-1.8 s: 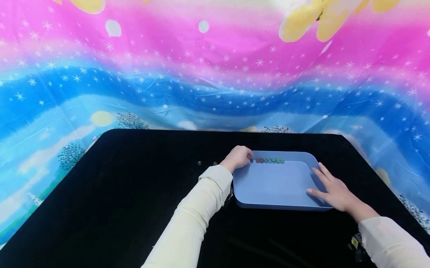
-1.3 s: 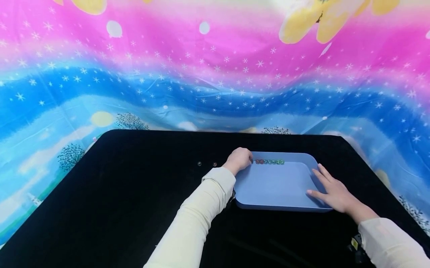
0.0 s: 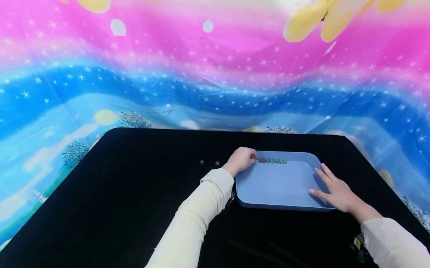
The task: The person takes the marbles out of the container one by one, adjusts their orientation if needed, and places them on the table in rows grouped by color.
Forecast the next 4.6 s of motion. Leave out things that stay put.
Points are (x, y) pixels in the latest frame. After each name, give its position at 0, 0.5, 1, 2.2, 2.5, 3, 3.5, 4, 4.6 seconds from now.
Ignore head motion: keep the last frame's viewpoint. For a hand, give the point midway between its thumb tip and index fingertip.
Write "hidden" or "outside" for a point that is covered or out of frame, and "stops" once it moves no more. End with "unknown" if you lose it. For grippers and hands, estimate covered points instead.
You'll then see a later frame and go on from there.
red glass marble: (256, 159) (257, 159) (255, 160) (242, 168) (238, 169) (232, 170) (222, 169) (212, 168) (198, 163)
left hand: (258, 160) (259, 159) (257, 161) (246, 169) (242, 170) (234, 171) (224, 170) (215, 168) (200, 164)

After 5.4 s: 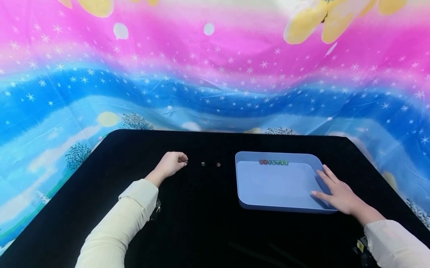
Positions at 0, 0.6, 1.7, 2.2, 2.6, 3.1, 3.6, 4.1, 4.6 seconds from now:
left hand: (189, 163) (187, 163) (188, 163) (185, 162) (185, 159) (194, 161) (206, 162) (224, 162) (241, 163)

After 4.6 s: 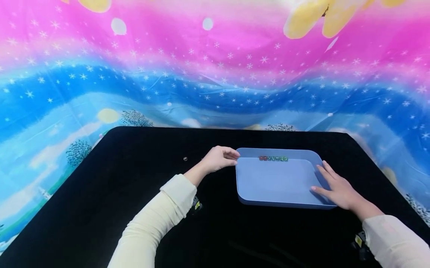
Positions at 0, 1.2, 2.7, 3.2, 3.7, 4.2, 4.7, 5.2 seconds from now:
left hand: (241, 160) (261, 159) (265, 157) (266, 159) stops

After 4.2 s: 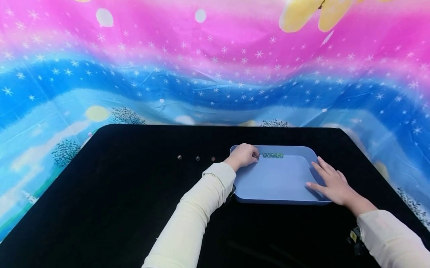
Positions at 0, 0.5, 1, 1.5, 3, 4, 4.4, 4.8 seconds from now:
red glass marble: (257, 156) (256, 155) (256, 155) (256, 155) (256, 154) (251, 152) (246, 152) (238, 153)
red glass marble: (260, 156) (259, 155) (259, 155) (258, 155) (259, 156) (238, 157) stops
left hand: (261, 160) (261, 159) (259, 158) (260, 158) (260, 157) (256, 153) (250, 152) (242, 153)

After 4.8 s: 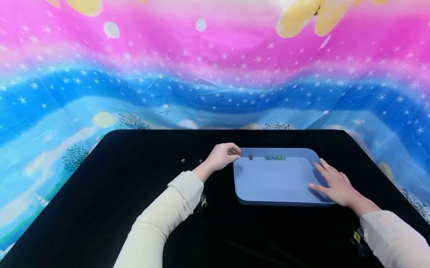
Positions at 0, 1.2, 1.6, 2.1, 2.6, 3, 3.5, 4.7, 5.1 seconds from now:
red glass marble: (239, 155) (205, 156) (193, 156) (180, 157) (167, 157) (164, 158) (165, 159) hidden (167, 161)
left hand: (243, 155) (208, 156) (195, 158) (182, 158) (169, 157) (166, 157) (167, 159) (177, 151) (207, 152)

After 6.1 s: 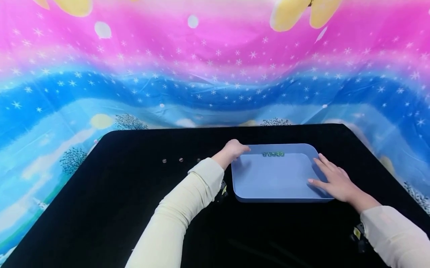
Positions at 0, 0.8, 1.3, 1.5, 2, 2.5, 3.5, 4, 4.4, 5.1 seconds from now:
green glass marble: (264, 154) (264, 154) (264, 154) (264, 154) (251, 152) (255, 152) stops
left hand: (249, 150) (245, 154) (248, 154) (249, 154) (254, 155) (258, 153) (257, 154) (256, 153) (257, 150) (253, 151)

